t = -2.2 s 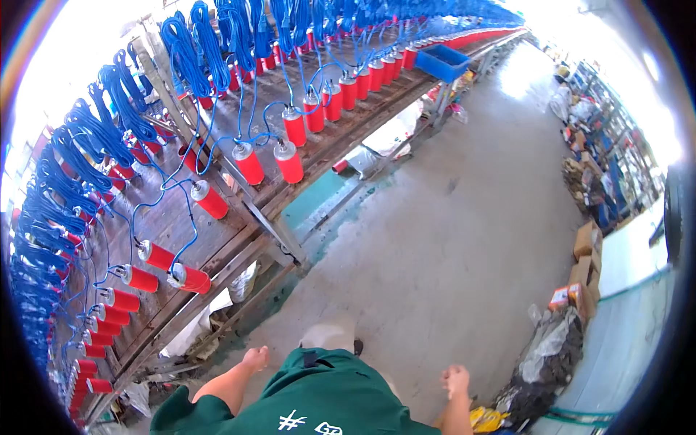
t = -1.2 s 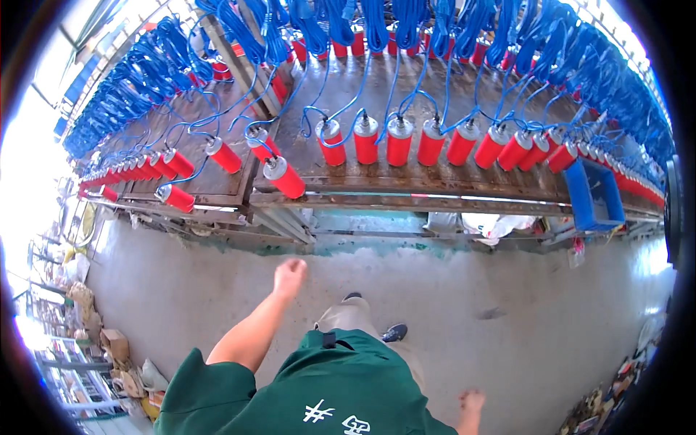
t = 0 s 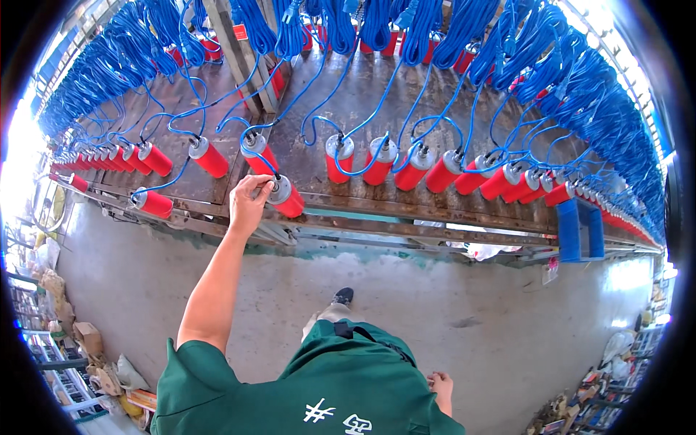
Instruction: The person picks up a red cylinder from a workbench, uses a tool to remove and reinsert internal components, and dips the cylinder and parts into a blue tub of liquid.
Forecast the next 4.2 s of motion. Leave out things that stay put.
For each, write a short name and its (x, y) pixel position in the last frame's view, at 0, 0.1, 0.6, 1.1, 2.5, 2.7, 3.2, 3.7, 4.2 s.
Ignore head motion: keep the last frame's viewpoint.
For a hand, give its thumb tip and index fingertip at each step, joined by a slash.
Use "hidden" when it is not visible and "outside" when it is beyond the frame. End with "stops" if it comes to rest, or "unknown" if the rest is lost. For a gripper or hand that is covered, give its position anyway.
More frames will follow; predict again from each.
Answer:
left hand: (272, 185)/(271, 178) (273, 184)/(271, 177) (273, 187)/(268, 173) (306, 271)/(303, 270) (540, 193)/(525, 176) (535, 198)/(519, 185) (516, 189)/(501, 172) (521, 186)/(509, 175) (532, 197)/(517, 182)
right hand: (436, 374)/(434, 372) (435, 374)/(434, 371) (434, 381)/(433, 380) (428, 394)/(427, 392) (533, 362)/(529, 361) (541, 345)/(538, 345) (559, 322)/(556, 322) (559, 318)/(555, 318) (563, 310)/(559, 310)

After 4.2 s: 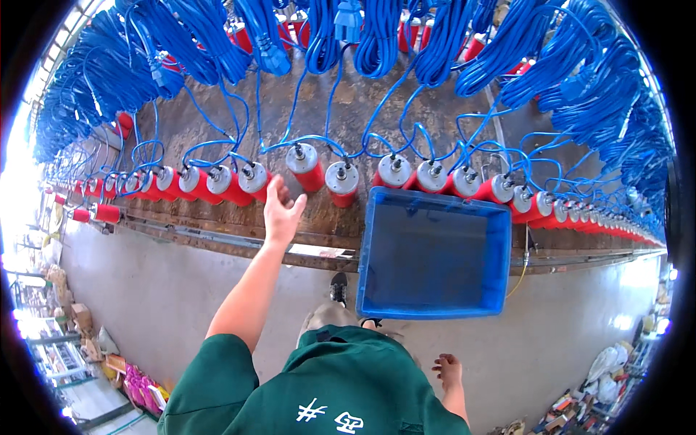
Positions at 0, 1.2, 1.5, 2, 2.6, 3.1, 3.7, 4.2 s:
red cylinder with blue cable: (306, 167) (313, 267) (336, 263) (350, 264) (350, 261) (348, 260) (350, 261) (357, 264)
metal T-handle tool: hidden (528, 237) (520, 234) (524, 272) (419, 277) stops
left hand: (303, 195)/(277, 176) (266, 261)/(271, 251) (290, 253)/(297, 241) (309, 249)/(323, 243) (309, 245)/(326, 241) (309, 244)/(326, 240) (309, 246)/(324, 240) (319, 247)/(332, 242)
right hand: (443, 358)/(439, 356) (528, 250)/(533, 247) (524, 245)/(525, 245) (532, 281)/(531, 273) (440, 282)/(438, 276) (436, 282)/(434, 277) (436, 273)/(432, 289) (430, 275)/(436, 287)

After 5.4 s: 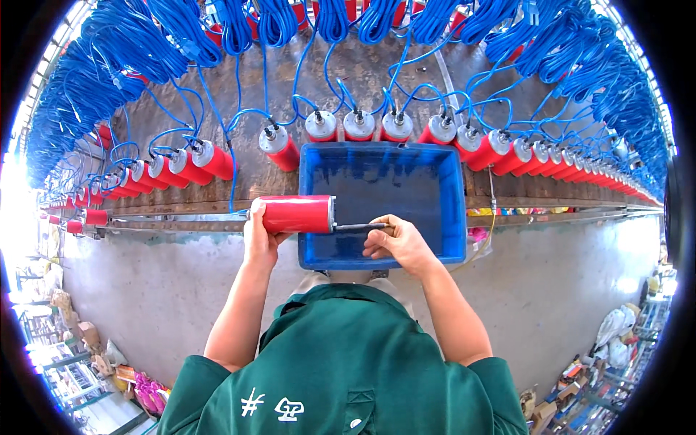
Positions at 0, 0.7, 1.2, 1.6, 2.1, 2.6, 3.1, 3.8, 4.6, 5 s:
right hand: (372, 227)/(370, 230) (385, 223)/(381, 231) (384, 215)/(385, 242) (385, 214)/(388, 239) (379, 222)/(381, 235) (373, 216)/(371, 211) (361, 216)/(365, 233) (360, 232)/(367, 210) (360, 211)/(367, 224) (369, 234)/(366, 212)

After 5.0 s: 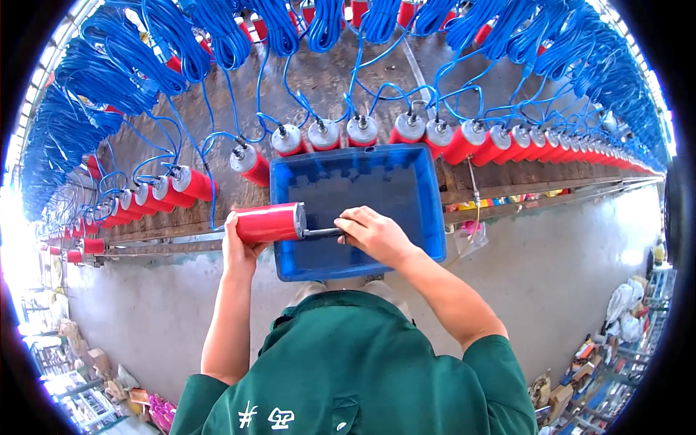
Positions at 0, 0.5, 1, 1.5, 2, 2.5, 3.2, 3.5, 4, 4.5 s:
red cylinder with blue cable: (269, 224) (270, 225) (265, 226) (264, 227) (271, 225) (272, 225) (290, 223) (338, 207) (347, 202) (346, 210)
metal T-handle tool: (326, 233) (328, 233) (331, 229) (330, 229) (333, 226) (332, 226) (342, 229) (385, 214) (395, 201) (397, 217)
metal air nozzle with yellow hose: (474, 186) (474, 186) (471, 181) (482, 195) (388, 244) (369, 244) (475, 228) (493, 246) (537, 204) (494, 188)
left hand: (232, 211)/(246, 212) (232, 216)/(245, 211) (224, 219)/(241, 213) (224, 220)/(241, 216) (231, 219)/(251, 216) (233, 219)/(252, 217) (269, 214)/(264, 212) (315, 191)/(311, 195) (323, 195)/(325, 200) (335, 226)/(327, 215)
right hand: (344, 243)/(338, 221) (337, 223)/(339, 240) (469, 184)/(476, 179) (480, 197)/(483, 183) (383, 214)/(375, 215) (370, 211)/(360, 216) (478, 202)/(483, 186) (489, 225)/(490, 226) (528, 202)/(530, 209) (493, 205)/(495, 190)

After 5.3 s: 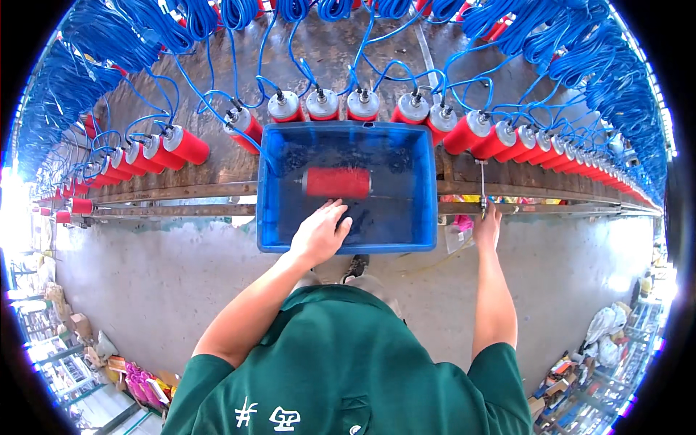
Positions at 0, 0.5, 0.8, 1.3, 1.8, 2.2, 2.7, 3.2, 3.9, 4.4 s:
red cylinder with blue cable: (337, 183) (337, 183) (337, 183) (337, 183) (337, 183) (337, 183) (337, 183) (337, 185) (333, 181) (298, 181)
metal T-handle tool: (389, 197) (389, 197) (389, 197) (389, 197) (389, 197) (389, 197) (389, 197) (386, 200) (369, 202) (354, 203)
left hand: (349, 221)/(344, 206) (352, 225)/(347, 210) (353, 226)/(349, 211) (351, 226)/(351, 211) (351, 226)/(349, 211) (347, 223)/(348, 209) (348, 218)/(348, 201) (343, 203)/(346, 176) (327, 201)/(350, 165) (290, 203)/(321, 162)
right hand: (482, 217)/(491, 198) (425, 296)/(425, 291) (412, 314)/(411, 311) (418, 298)/(417, 294) (414, 305)/(412, 301) (412, 303)/(411, 299) (411, 305)/(411, 301) (411, 307)/(410, 302) (405, 315)/(404, 311) (407, 223)/(414, 209)

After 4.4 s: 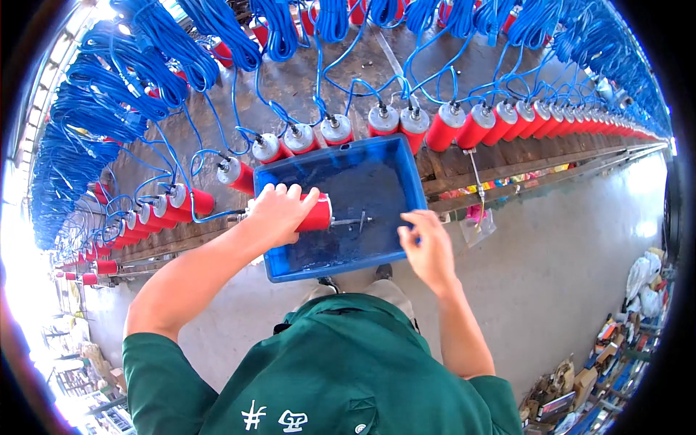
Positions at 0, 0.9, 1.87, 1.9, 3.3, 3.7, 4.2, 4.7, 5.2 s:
red cylinder with blue cable: (296, 212) (261, 229) (262, 232) (262, 232) (267, 230) (269, 230) (272, 231) (274, 232) (267, 231)
metal T-handle tool: (351, 222) (319, 233) (317, 237) (315, 237) (312, 237) (315, 239) (319, 239) (310, 215) hidden
left hand: (293, 233)/(313, 190) (265, 250)/(276, 206) (267, 249)/(279, 207) (267, 249)/(280, 208) (269, 250)/(285, 208) (270, 251)/(288, 208) (271, 250)/(290, 207) (275, 245)/(292, 209) (243, 229)/(249, 224)
right hand: (404, 230)/(409, 216) (325, 233)/(327, 238) (318, 243)/(323, 236) (315, 245)/(324, 241) (315, 249)/(322, 236) (319, 246)/(319, 232) (319, 246)/(328, 236) (288, 227)/(298, 219) (281, 241)/(297, 212)

